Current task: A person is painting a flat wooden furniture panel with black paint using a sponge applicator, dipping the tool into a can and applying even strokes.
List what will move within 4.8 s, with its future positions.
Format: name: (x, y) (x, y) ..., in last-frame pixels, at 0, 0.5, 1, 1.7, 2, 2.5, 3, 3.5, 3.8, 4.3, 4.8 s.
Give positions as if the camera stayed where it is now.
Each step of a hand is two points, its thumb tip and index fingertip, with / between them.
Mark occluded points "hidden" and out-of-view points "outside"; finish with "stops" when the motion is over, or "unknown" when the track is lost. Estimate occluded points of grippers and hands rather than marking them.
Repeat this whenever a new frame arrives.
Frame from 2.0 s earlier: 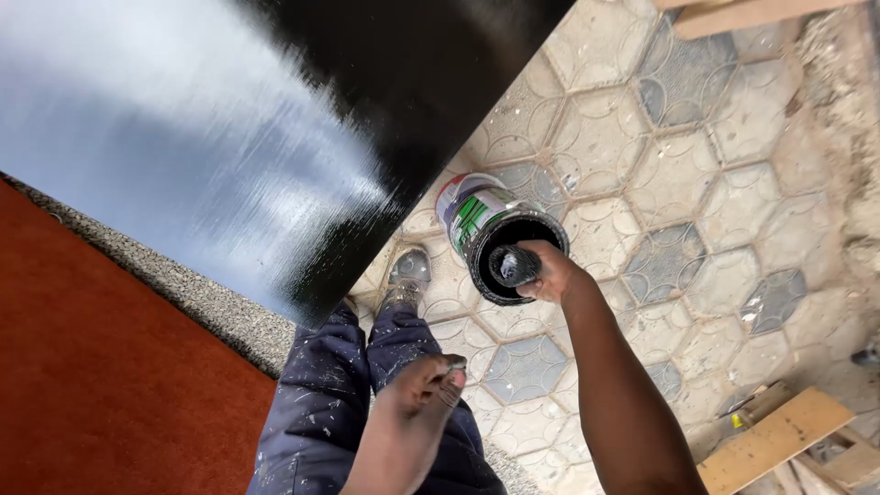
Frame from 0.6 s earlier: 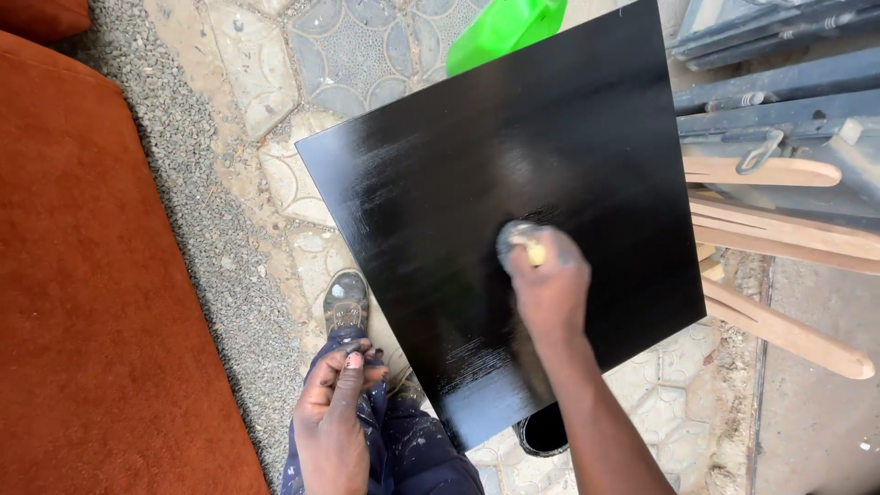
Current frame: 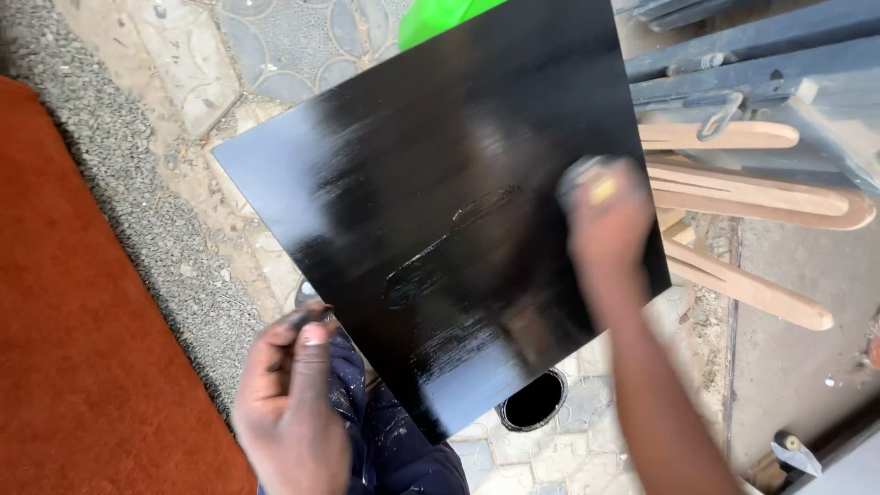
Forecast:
paint-soaked sponge applicator: (587, 186) (350, 322) (657, 138) (552, 195) (545, 190) (587, 150) (612, 125) (636, 100) (594, 220) (528, 406) (516, 396)
left hand: (314, 331)/(316, 318) (242, 345)/(243, 334) (248, 351)/(253, 350) (248, 340)/(256, 335) (239, 335)/(249, 335) (234, 324)/(247, 366) (243, 302)/(258, 342) (238, 290)/(251, 339) (188, 309)/(216, 348) (493, 458)/(493, 437) (564, 484)/(546, 455)
right hand: (588, 178)/(597, 184) (337, 333)/(360, 330) (660, 132)/(662, 131) (551, 183)/(564, 194) (537, 186)/(554, 182) (586, 142)/(597, 145) (257, 323)/(260, 317) (638, 94)/(651, 86) (198, 321)/(216, 344) (533, 409)/(539, 402) (518, 398)/(514, 397)

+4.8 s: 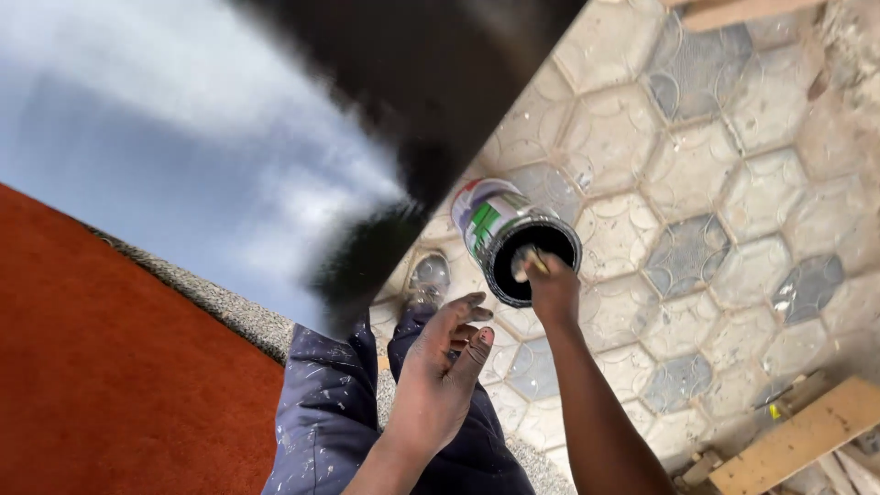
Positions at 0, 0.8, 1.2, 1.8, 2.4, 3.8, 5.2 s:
paint-soaked sponge applicator: (527, 263) (517, 253) (516, 269) (514, 278) (523, 275) outside (131, 52)
left hand: (488, 332)/(483, 307) (503, 339)/(490, 306) (497, 345)/(487, 318) (490, 347)/(484, 329) (452, 342)/(460, 344) outside outside
right hand: (527, 263)/(529, 265) (518, 238)/(521, 248) (524, 262)/(525, 257) (512, 262)/(516, 270) (524, 254)/(522, 271) outside (122, 60)/(150, 35)

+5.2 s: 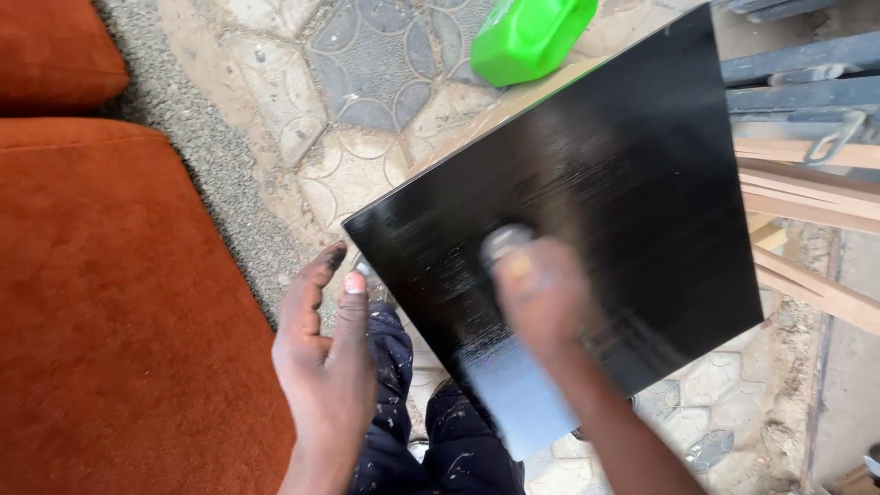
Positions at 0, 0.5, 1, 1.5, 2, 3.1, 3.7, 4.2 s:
paint-soaked sponge applicator: (509, 254) (516, 238) (732, 94) (407, 266) (579, 162) (322, 257) outside hidden
left hand: (355, 280)/(339, 250) (324, 273)/(317, 248) (361, 272)/(355, 245) (347, 263)/(344, 233) (330, 253)/(335, 242) (285, 242)/(295, 230) (294, 247)/(300, 242) (194, 312)/(209, 294)
right hand: (504, 259)/(527, 251) (500, 242)/(525, 236) (736, 90)/(745, 92) (414, 287)/(417, 308) (565, 152)/(588, 154) (297, 272)/(307, 282) outside (375, 203)/(379, 197)

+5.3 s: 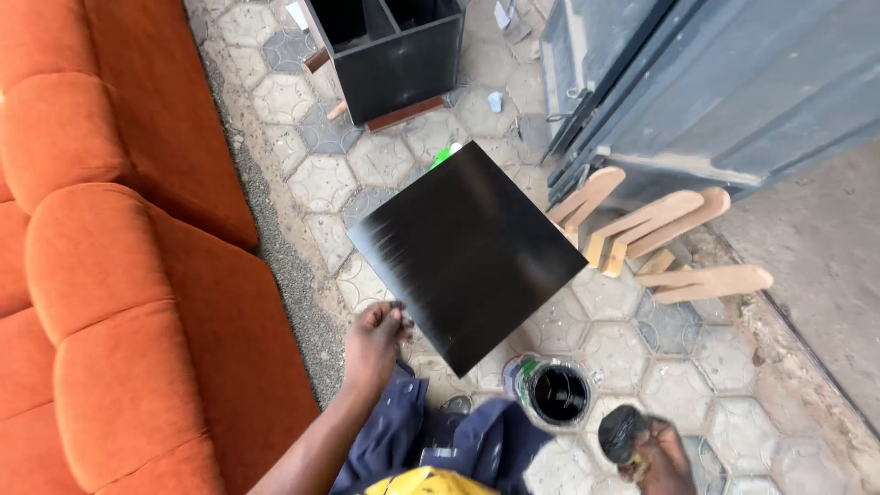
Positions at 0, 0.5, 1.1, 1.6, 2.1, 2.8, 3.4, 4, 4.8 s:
black square wooden panel: (465, 254) (465, 254) (465, 254) (465, 254) (465, 254) (459, 258) (471, 232) (524, 187) (736, 405)
paint-soaked sponge applicator: (623, 435) (610, 398) (557, 344) (577, 252) (566, 183) (551, 184) (596, 169) (741, 230) outside
left hand: (395, 311)/(407, 312) (374, 302)/(380, 297) (307, 270)/(319, 267) (363, 278)/(367, 290) (373, 287)/(389, 309) (361, 305)/(389, 315) (349, 284)/(384, 293) (367, 205)/(386, 202) (583, 257)/(611, 253)
right hand: (637, 452)/(638, 423) (589, 432)/(621, 394) (542, 366)/(560, 349) (558, 266)/(563, 268) (547, 180)/(547, 197) (534, 183)/(531, 204) (576, 160)/(569, 182) (726, 209)/(694, 211) outside

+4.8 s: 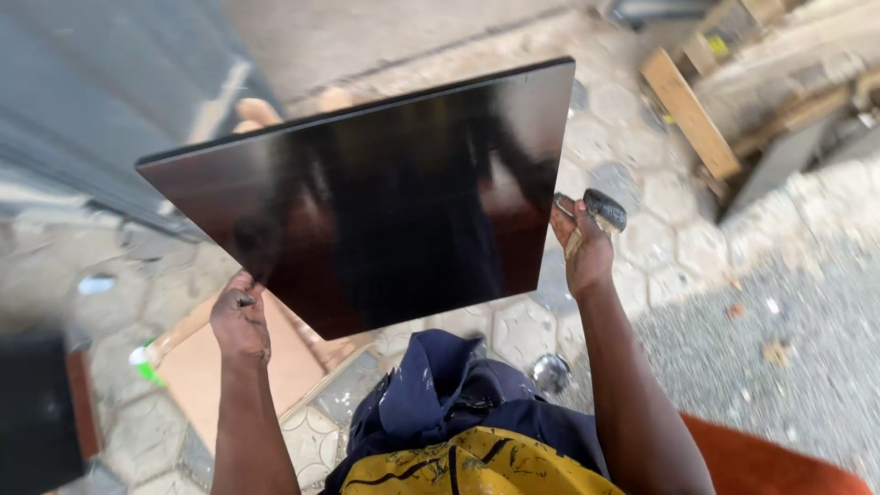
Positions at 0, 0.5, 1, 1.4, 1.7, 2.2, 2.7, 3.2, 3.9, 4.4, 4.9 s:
black square wooden panel: (392, 206) (586, 157) (680, 152) (736, 86) (755, 66) (741, 67) (721, 60) (690, 96) (691, 99) (692, 92) (704, 48)
paint-soaked sponge applicator: (602, 212) (764, 243) (807, 278) (817, 213) (816, 198) (798, 176) (755, 166) (721, 176) (720, 172) (720, 166) (724, 153)
left hand: (250, 298)/(252, 267) (432, 191)/(438, 164) (537, 133)/(548, 114) (633, 47)/(640, 37) (668, 16)/(675, 7) (653, 12)/(661, 3) outside (629, 56)/(638, 50) (639, 61)/(644, 62) (650, 48)/(655, 52) (673, 6)/(679, 21)
right hand: (584, 202)/(563, 198) (755, 221)/(721, 219) (803, 258)/(775, 254) (815, 196)/(791, 194) (815, 183)/(794, 180) (794, 168)/(778, 163) (753, 158)/(743, 157) (723, 166)/(714, 168) (720, 164)/(711, 161) (723, 156)/(712, 156) (719, 145)/(718, 151)

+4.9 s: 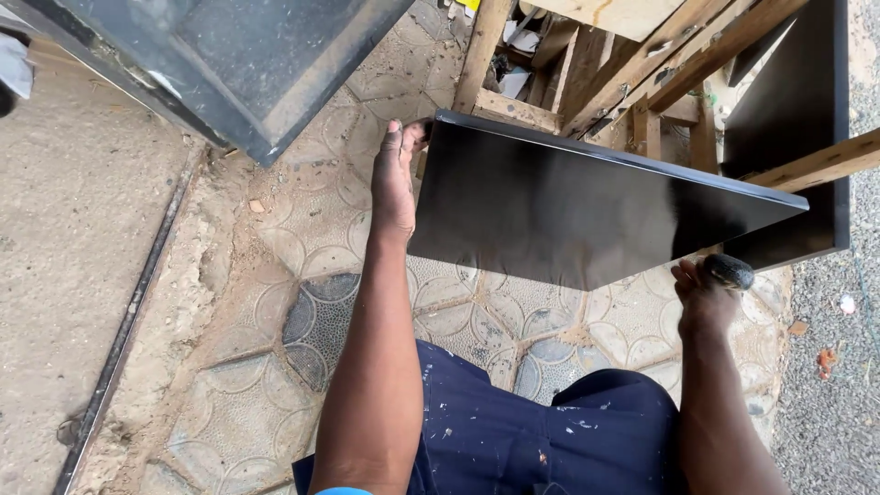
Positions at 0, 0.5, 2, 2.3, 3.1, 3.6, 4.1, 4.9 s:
black square wooden panel: (577, 206) (571, 221) (557, 227) (559, 224) (576, 244) (593, 244) (590, 242) (585, 239)
paint-soaked sponge applicator: (726, 272) (687, 235) (543, 167) (705, 212) (770, 228) (623, 186) (821, 223) (468, 150)
left hand: (389, 129)/(426, 117) (399, 128)/(415, 117) (393, 123)/(434, 142) (384, 109)/(427, 135) (437, 98)/(442, 143) (434, 113)/(438, 125) (421, 112)/(432, 115) (316, 98)/(417, 107)
right hand: (698, 258)/(700, 262) (765, 221)/(684, 234) (554, 163)/(561, 166) (737, 212)/(735, 220) (788, 232)/(781, 227) (631, 177)/(629, 181) (847, 225)/(843, 226) (477, 135)/(486, 142)

